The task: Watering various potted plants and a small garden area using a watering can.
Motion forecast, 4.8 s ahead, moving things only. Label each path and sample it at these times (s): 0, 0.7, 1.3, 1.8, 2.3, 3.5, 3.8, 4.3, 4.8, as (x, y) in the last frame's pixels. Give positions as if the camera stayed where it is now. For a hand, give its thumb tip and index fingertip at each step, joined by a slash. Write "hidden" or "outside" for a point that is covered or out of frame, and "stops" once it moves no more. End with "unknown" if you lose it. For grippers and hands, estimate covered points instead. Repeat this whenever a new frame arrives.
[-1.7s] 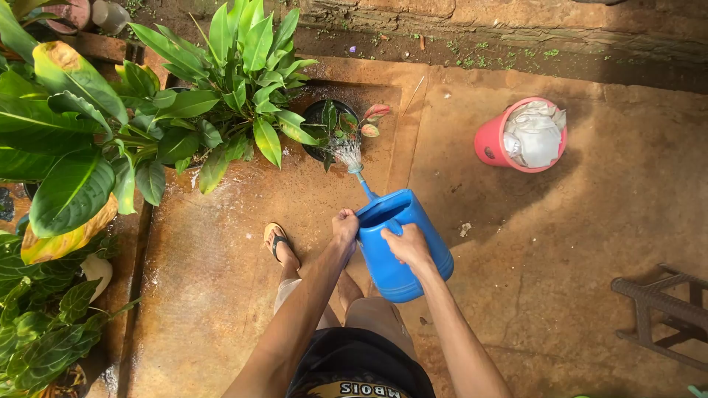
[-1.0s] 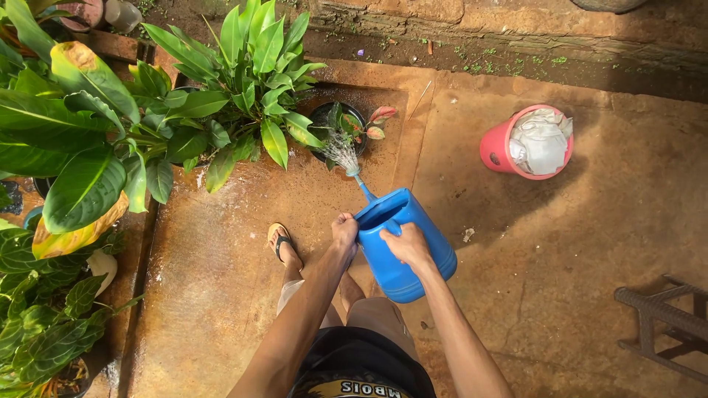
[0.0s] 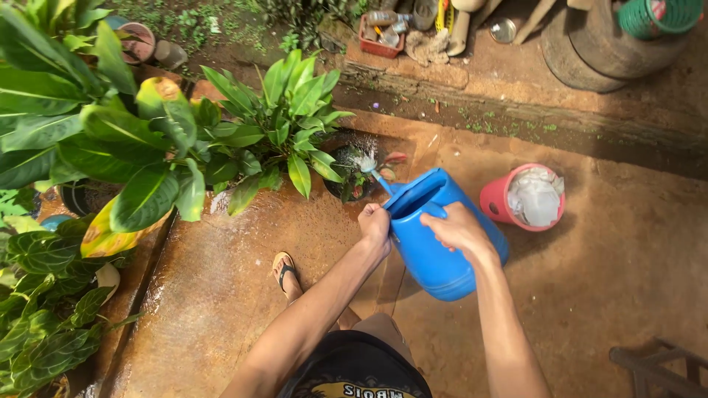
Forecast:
blue watering can: (445, 234) (383, 177) (367, 160) (323, 134) (298, 146) outside outside outside outside
left hand: (386, 215)/(382, 209) (323, 178)/(316, 173) (304, 169)/(295, 167) (275, 170)/(269, 161) (257, 180)/(256, 163) outside outside outside outside
right hand: (421, 218)/(433, 231) (340, 167)/(366, 180) (309, 161)/(343, 162) (250, 171)/(277, 165) (228, 182)/(251, 180) outside outside outside outside

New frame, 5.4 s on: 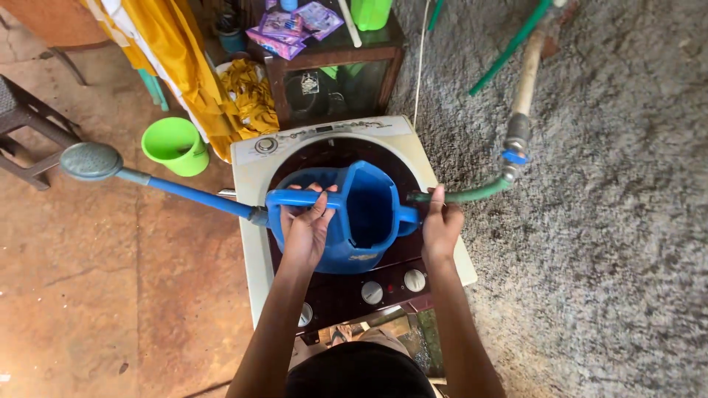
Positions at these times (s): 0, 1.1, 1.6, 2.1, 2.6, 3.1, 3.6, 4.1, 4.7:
blue watering can: (337, 218) (364, 205) (364, 206) (364, 207) (364, 206) stops
short green tap hose: (465, 196) (443, 192) stops
blue valve handle: (514, 157) (494, 150) (496, 154) (498, 158) (504, 162) (505, 164) (496, 162) stops
left hand: (321, 199)/(301, 185) (356, 183)/(339, 170) (355, 182)/(338, 169) (353, 184)/(336, 169) (353, 183)/(338, 168) (354, 183)/(339, 167) (353, 182)/(337, 168) (328, 152)/(336, 162) (344, 145)/(331, 165)
right hand: (440, 189)/(427, 192) (483, 136)/(490, 140) (500, 133)/(492, 144) (493, 145)/(509, 136) (497, 156)/(503, 137) (497, 160)/(500, 141) (479, 159)/(497, 135) (422, 187)/(423, 196) (417, 191)/(420, 205)

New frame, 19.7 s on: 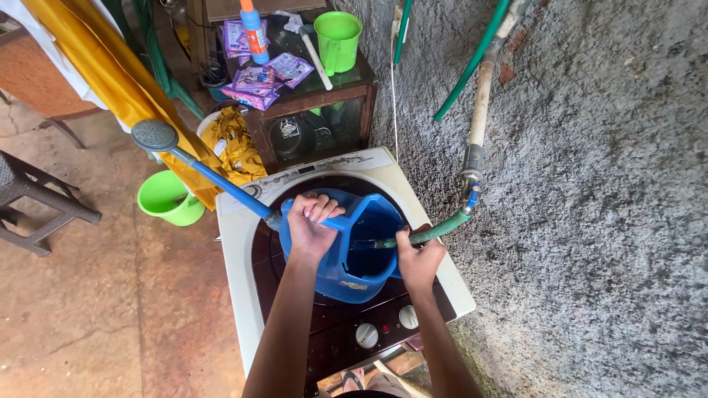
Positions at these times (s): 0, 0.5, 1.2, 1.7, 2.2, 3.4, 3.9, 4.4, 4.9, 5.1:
right hand: (403, 228)/(408, 242) (403, 228)/(408, 242) (402, 228)/(407, 239) (404, 227)/(409, 236) (406, 222)/(408, 228) (407, 220)/(403, 231) stops

